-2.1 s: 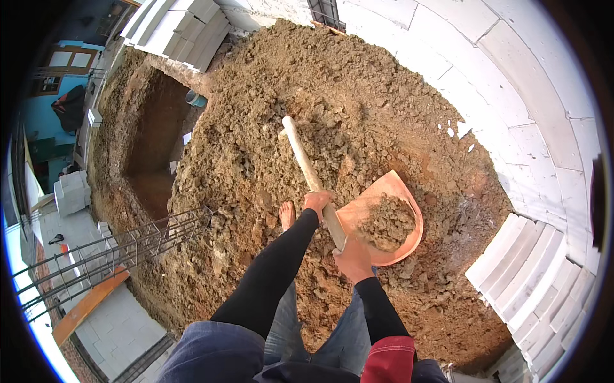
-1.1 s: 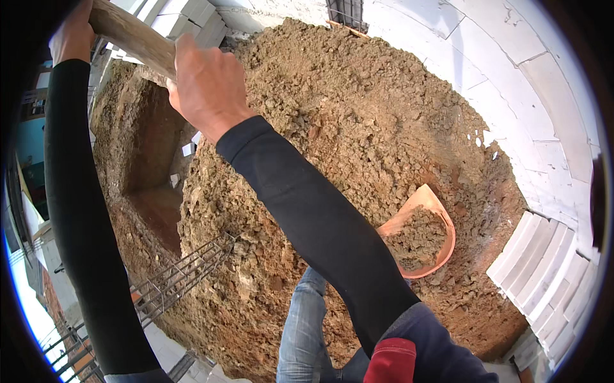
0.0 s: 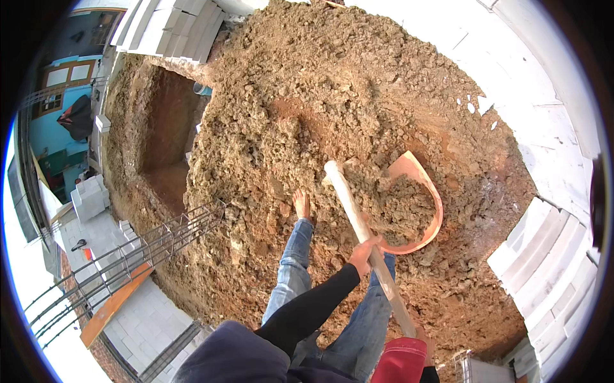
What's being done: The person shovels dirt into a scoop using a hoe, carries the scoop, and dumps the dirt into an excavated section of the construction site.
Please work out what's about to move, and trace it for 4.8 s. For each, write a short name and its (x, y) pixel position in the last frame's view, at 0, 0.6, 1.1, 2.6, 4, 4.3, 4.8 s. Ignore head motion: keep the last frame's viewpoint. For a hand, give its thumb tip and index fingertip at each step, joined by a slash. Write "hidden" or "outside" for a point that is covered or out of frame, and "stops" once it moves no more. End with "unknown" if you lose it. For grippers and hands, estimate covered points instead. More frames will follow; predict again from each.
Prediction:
hoe with wooden handle: (357, 222) (86, 123) (241, 128) (80, 169) (377, 249) (294, 202) (276, 193)
left hand: (380, 237)/(378, 241) (65, 106)/(66, 110) (254, 149)/(247, 151) (95, 159)/(96, 163) (412, 282)/(410, 280) (326, 237)/(321, 238) (267, 245)/(258, 230)
right hand: (407, 343)/(416, 334) (138, 144)/(137, 129) (254, 189)/(264, 182) (169, 199)/(165, 193) (439, 341)/(448, 332) (327, 315)/(340, 303) (382, 307)/(390, 303)

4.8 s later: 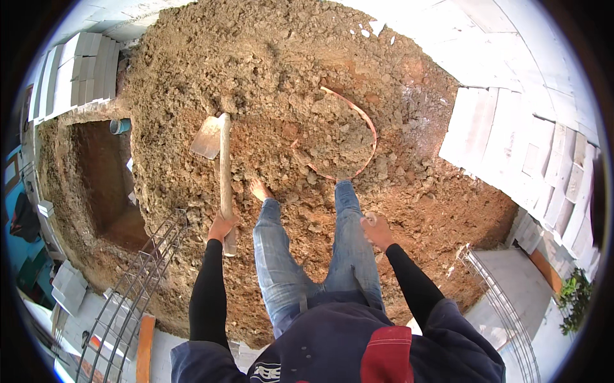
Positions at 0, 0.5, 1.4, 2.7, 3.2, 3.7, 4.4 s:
orange plastic scoop: (336, 136) (336, 136) (345, 141) (331, 170) (444, 204) (480, 249) (509, 249)
left hand: (237, 217)/(224, 210) (260, 196)/(247, 186) (305, 172)/(308, 181) (262, 170)/(257, 173) (443, 156)/(415, 133) (506, 206)/(495, 196) (530, 215)/(520, 205)
right hand: (362, 220)/(368, 216) (404, 221)/(404, 220) (351, 109)/(361, 113) (370, 178)/(361, 183) (457, 227)/(439, 235) (470, 271)/(455, 266) (493, 272)/(481, 268)

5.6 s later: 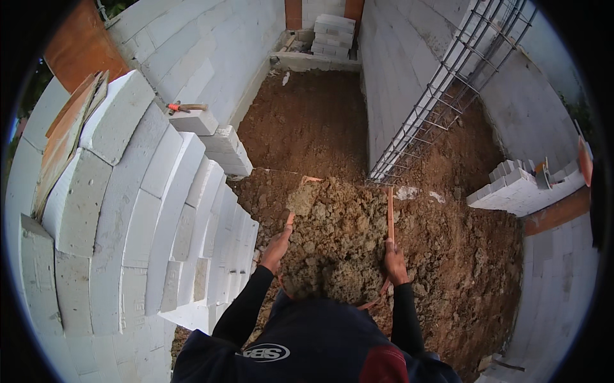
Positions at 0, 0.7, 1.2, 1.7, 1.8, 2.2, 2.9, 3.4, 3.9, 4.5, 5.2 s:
orange plastic scoop: (338, 244) (334, 185) (324, 163) (322, 146) (316, 141) (273, 130) (301, 101) (336, 124) (304, 136) (293, 153) (276, 235)
left hand: (291, 226)/(286, 230) (292, 136)/(288, 154) (283, 110)/(280, 133) (267, 111)/(271, 125) (259, 111)/(262, 122) (252, 143)/(257, 146) (289, 121)/(293, 120) (295, 195)/(293, 201) (363, 218)/(366, 220) (378, 260)/(383, 258) (404, 274)/(405, 276)
right hand: (390, 239)/(386, 253) (375, 144)/(377, 161) (348, 99)/(352, 110) (318, 81)/(323, 88) (305, 79)/(311, 84) (251, 82)/(254, 80) (289, 62)/(287, 55) (344, 91)/(347, 98) (321, 104)/(323, 110) (295, 168)/(300, 172) (282, 230)/(289, 228)

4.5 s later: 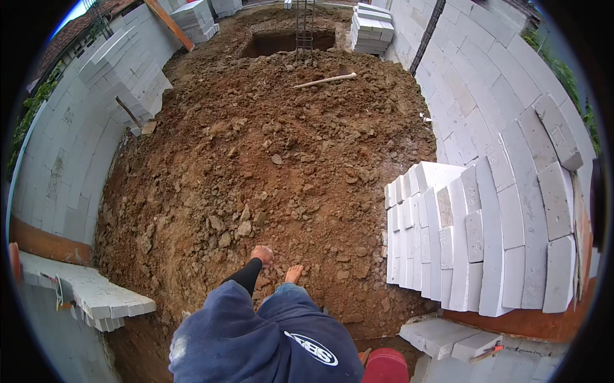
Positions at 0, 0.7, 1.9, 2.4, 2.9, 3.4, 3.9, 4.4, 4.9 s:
orange plastic scoop: (365, 356) (370, 275) (393, 206) (391, 201) (369, 160) (363, 117) stops
left hand: (275, 257)/(269, 259) (248, 241)/(245, 239) (251, 189)/(251, 188) (263, 109)/(261, 109) (229, 142)/(228, 148) (287, 34)/(282, 39) (268, 74)/(268, 78) (313, 64)/(310, 67) (315, 88)/(311, 85)
right hand: (373, 338)/(365, 337) (377, 278)/(369, 282) (400, 191)/(395, 197) (392, 178)/(388, 184) (374, 131)/(369, 139) (374, 88)/(379, 101) (369, 108)/(367, 115) (325, 85)/(322, 91) (346, 110)/(341, 123)

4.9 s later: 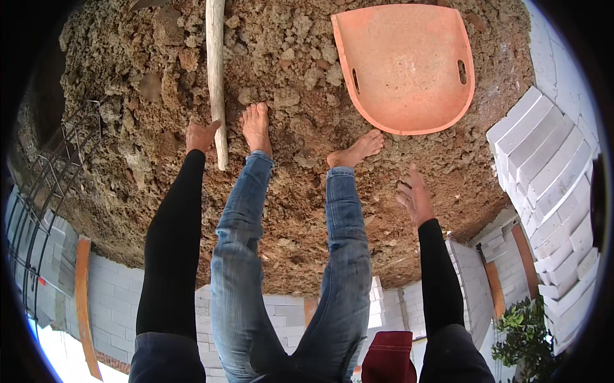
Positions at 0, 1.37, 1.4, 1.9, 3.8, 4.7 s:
hoe with wooden handle: (216, 67) (266, 54) (269, 51) outside (164, 7) hidden
left hand: (221, 121)/(195, 120) (332, 123)/(327, 125) (332, 117)/(324, 119) outside/(238, 7) outside/(171, 3) unknown
right hand: (418, 169)/(416, 172) (344, 244)/(360, 218) (342, 242)/(359, 217) (297, 266)/(323, 233) (371, 173)/(373, 135) (366, 55)/(403, 15)

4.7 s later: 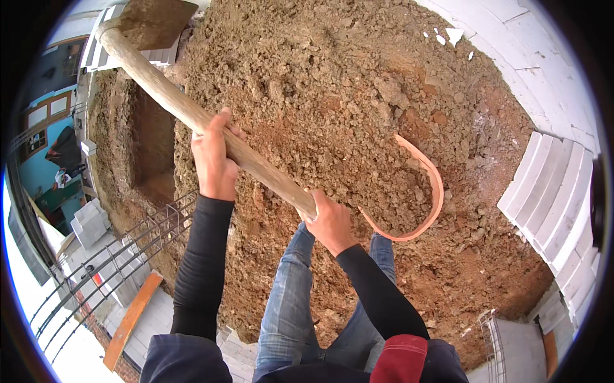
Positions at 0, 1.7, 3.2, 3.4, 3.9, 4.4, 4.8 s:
hoe with wooden handle: (187, 110) (318, 103) (284, 174) (312, 191) (375, 240) (245, 148) (238, 148)
left hand: (232, 113)/(224, 117) (326, 110)/(318, 110) (301, 178)/(302, 177) (332, 196)/(333, 197) (421, 282)/(413, 281) (242, 211)/(235, 201) (218, 198)/(213, 187)
right hand: (309, 213)/(316, 199) (364, 217)/(373, 209) (336, 254)/(344, 246) (379, 277)/(384, 269) (440, 353)/(449, 344) (323, 293)/(333, 272) (433, 281)/(437, 279)

